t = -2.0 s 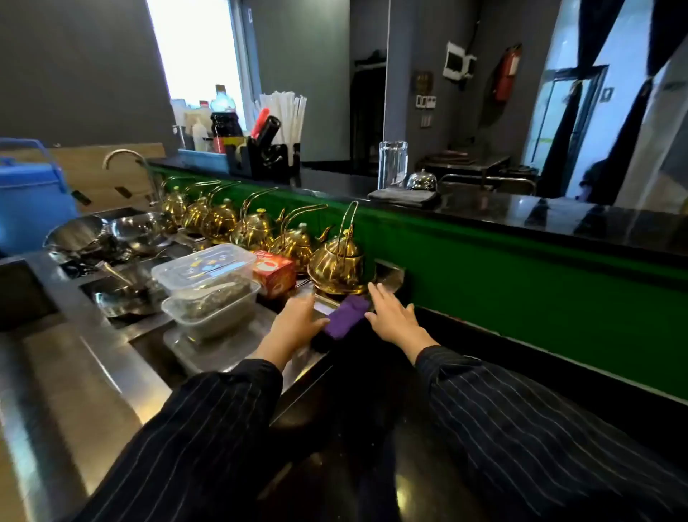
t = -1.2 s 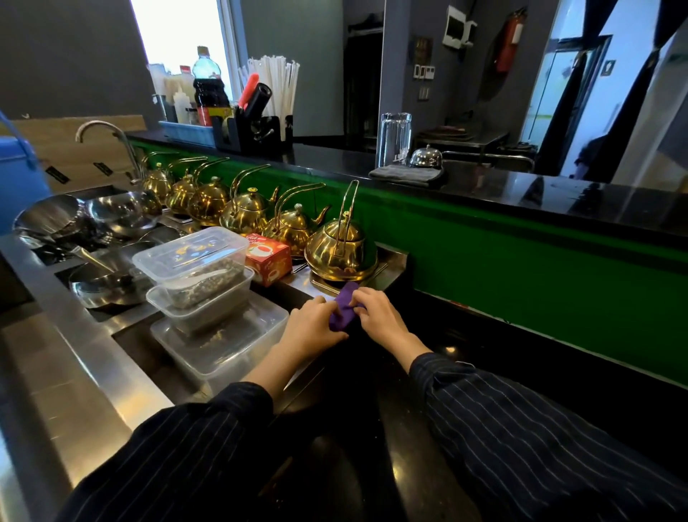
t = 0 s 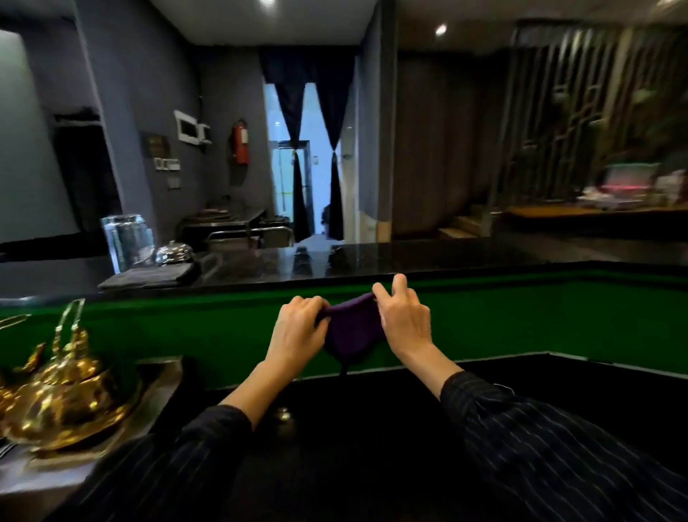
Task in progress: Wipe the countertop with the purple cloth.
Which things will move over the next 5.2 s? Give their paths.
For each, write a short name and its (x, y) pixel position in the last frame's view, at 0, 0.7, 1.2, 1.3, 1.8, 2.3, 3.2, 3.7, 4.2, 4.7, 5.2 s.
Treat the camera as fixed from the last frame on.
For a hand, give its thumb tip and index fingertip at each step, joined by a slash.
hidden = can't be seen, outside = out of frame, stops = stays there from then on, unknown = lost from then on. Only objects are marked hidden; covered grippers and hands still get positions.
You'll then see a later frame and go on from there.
purple cloth: (351, 326) (437, 272) (401, 255) (399, 253) (395, 252) (381, 253) (342, 256) (350, 246) (324, 251) (318, 249) (313, 254)
left hand: (325, 318)/(327, 313) (403, 278)/(403, 258) (353, 255)/(343, 232) (348, 257)/(339, 235) (305, 280)/(300, 252) (303, 281)/(317, 262) (313, 285)/(325, 261) stops
right hand: (386, 311)/(382, 297) (419, 256)/(416, 255) (373, 252)/(384, 238) (373, 250)/(391, 232) (369, 249)/(388, 244) (356, 248)/(369, 246) (334, 248)/(338, 253) (339, 233)/(339, 259) (314, 248)/(318, 244) (305, 239)/(314, 248) (299, 250)/(300, 248)

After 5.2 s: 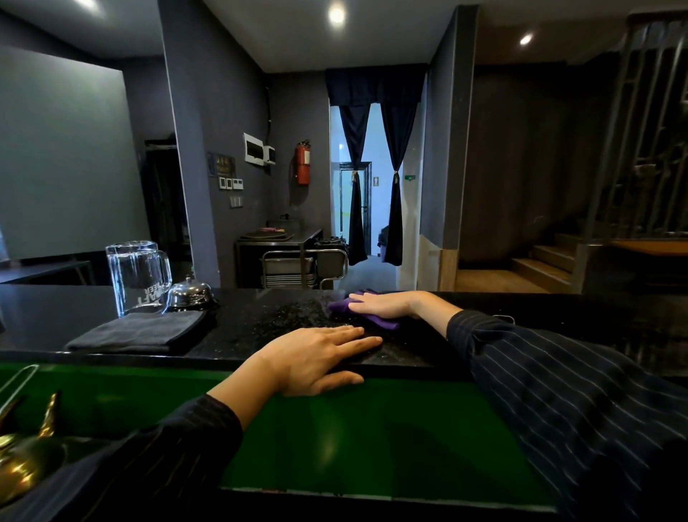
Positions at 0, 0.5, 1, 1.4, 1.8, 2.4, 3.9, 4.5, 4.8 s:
purple cloth: (369, 309) (452, 315) (395, 329) (396, 322) (426, 328) (412, 310) (347, 311) (464, 320) (350, 315)
left hand: (361, 376)/(380, 333) (362, 379)/(377, 333) (363, 380)/(336, 344) (363, 379)/(330, 344) (364, 378)/(326, 344) (361, 376)/(323, 347) (281, 338)/(294, 324) (291, 331)/(292, 327) (291, 332)/(290, 332)
right hand: (348, 304)/(350, 296) (436, 303)/(443, 303) (389, 314)/(389, 328) (363, 311)/(369, 307) (406, 318)/(405, 306) (380, 300)/(389, 294) (317, 307)/(324, 296) (436, 327)/(443, 303) (319, 319)/(327, 299)

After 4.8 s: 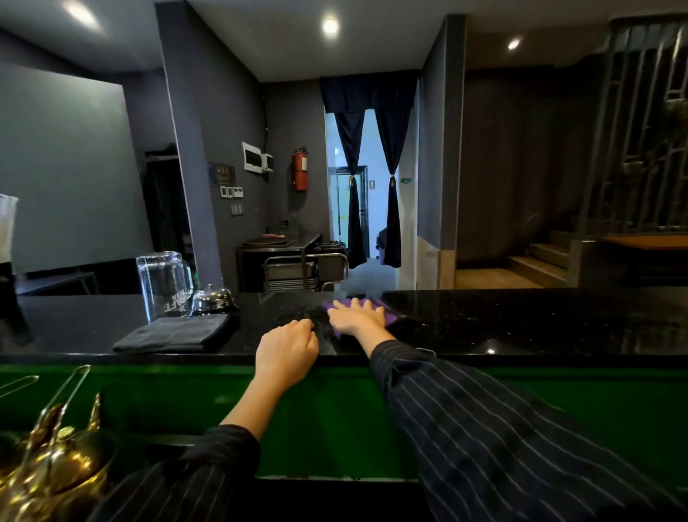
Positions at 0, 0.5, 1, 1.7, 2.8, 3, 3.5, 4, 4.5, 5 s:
purple cloth: (360, 313) (424, 325) (413, 338) (537, 339) (435, 300) (453, 313) (410, 302) (359, 313) (340, 312) (434, 320)
left hand: (310, 328)/(308, 330) (303, 330)/(310, 321) (357, 345)/(323, 343) (444, 344)/(413, 315) (453, 324)/(447, 331) (402, 323)/(389, 321) (318, 321)/(318, 324) (314, 347)/(317, 333) (321, 354)/(310, 329) (289, 366)/(291, 336)
right hand: (332, 317)/(338, 300) (406, 326)/(397, 305) (387, 330)/(387, 315) (505, 325)/(500, 311) (409, 309)/(405, 298) (437, 307)/(438, 299) (382, 293)/(390, 287) (338, 312)/(338, 302) (309, 311)/(317, 301) (406, 314)/(413, 304)

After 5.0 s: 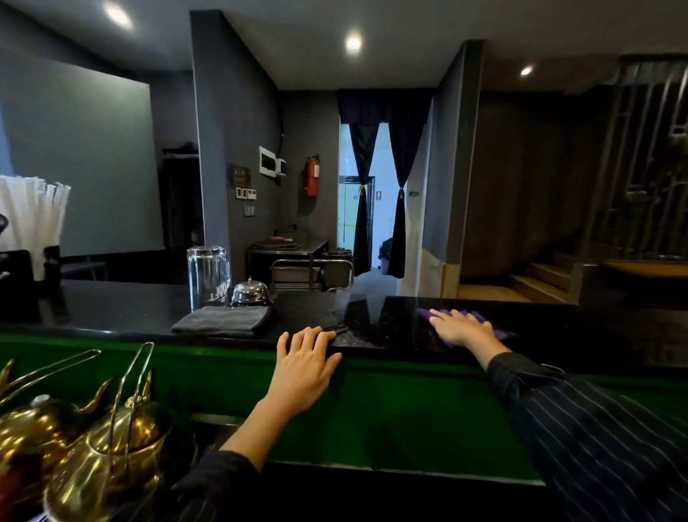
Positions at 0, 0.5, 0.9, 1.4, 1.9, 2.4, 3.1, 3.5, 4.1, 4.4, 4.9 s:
purple cloth: (459, 325) (372, 316) (423, 327) (426, 319) (370, 324) (382, 309) (409, 311) (500, 322) (467, 324) (574, 330) (537, 313)
left hand: (338, 354)/(333, 330) (334, 346)/(333, 329) (337, 347)/(332, 331) (351, 356)/(337, 328) (353, 356)/(335, 331) (349, 344)/(334, 342) (350, 342)/(330, 340) (358, 340)/(336, 346) (430, 325)/(409, 306) (452, 318)/(438, 303) (467, 324)/(458, 319)
right hand: (434, 317)/(438, 309) (340, 309)/(346, 302) (401, 316)/(398, 311) (395, 312)/(411, 307) (344, 320)/(344, 310) (360, 305)/(358, 297) (389, 307)/(384, 301) (465, 322)/(483, 308) (446, 321)/(440, 309) (547, 322)/(541, 312) (507, 305)/(516, 300)

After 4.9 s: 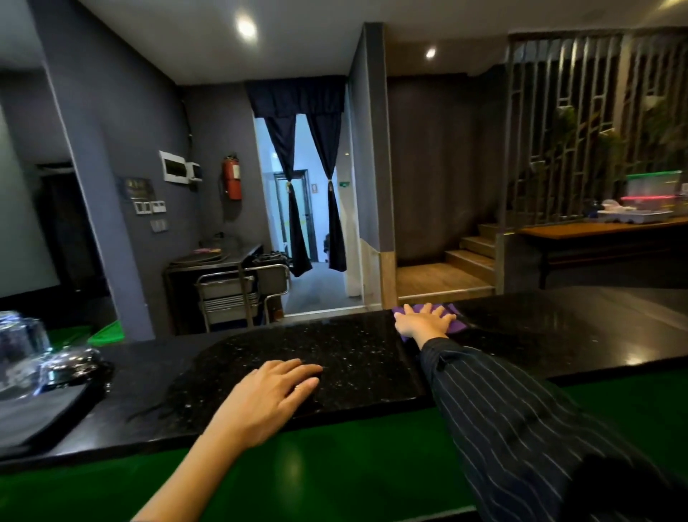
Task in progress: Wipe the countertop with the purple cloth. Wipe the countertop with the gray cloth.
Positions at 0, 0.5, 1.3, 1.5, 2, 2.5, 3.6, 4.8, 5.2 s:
purple cloth: (430, 320) (291, 343) (404, 374) (393, 366) (189, 394) (138, 488) outside hidden hidden
left hand: (311, 382)/(324, 359) (296, 377)/(297, 366) (172, 439)/(190, 404) (170, 441)/(183, 411) (166, 448)/(171, 410) (145, 460)/(141, 437) outside outside outside
right hand: (398, 317)/(411, 307) (257, 358)/(260, 341) (371, 356)/(376, 339) (364, 356)/(377, 335) (183, 376)/(199, 356) (157, 443)/(170, 395) outside outside outside

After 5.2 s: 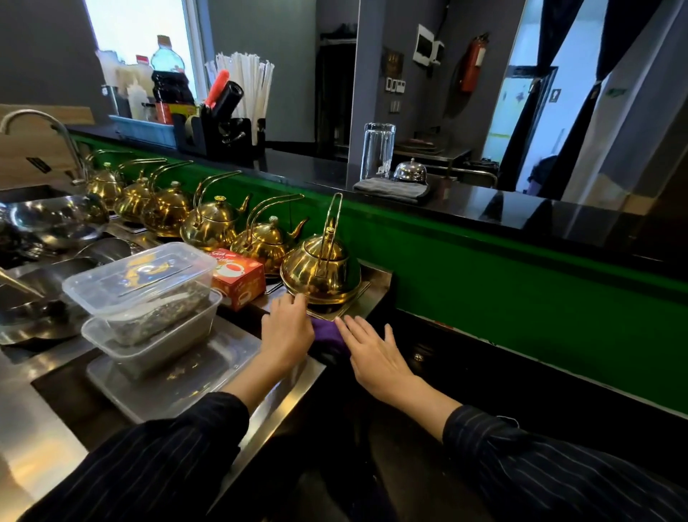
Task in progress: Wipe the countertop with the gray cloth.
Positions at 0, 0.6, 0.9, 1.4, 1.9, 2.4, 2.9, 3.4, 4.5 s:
purple cloth: (326, 334) (347, 318) (347, 318) (347, 318) hidden hidden hidden hidden hidden
gray cloth: (391, 187) (391, 187) (393, 189) (436, 175) outside outside outside outside outside
left hand: (305, 315)/(302, 306) (391, 206)/(393, 176) (377, 205)/(385, 185) (407, 179)/(407, 180) outside outside outside outside outside
right hand: (352, 351)/(340, 313) (426, 204)/(423, 185) (392, 205)/(398, 178) (475, 188)/(466, 191) outside outside outside outside outside

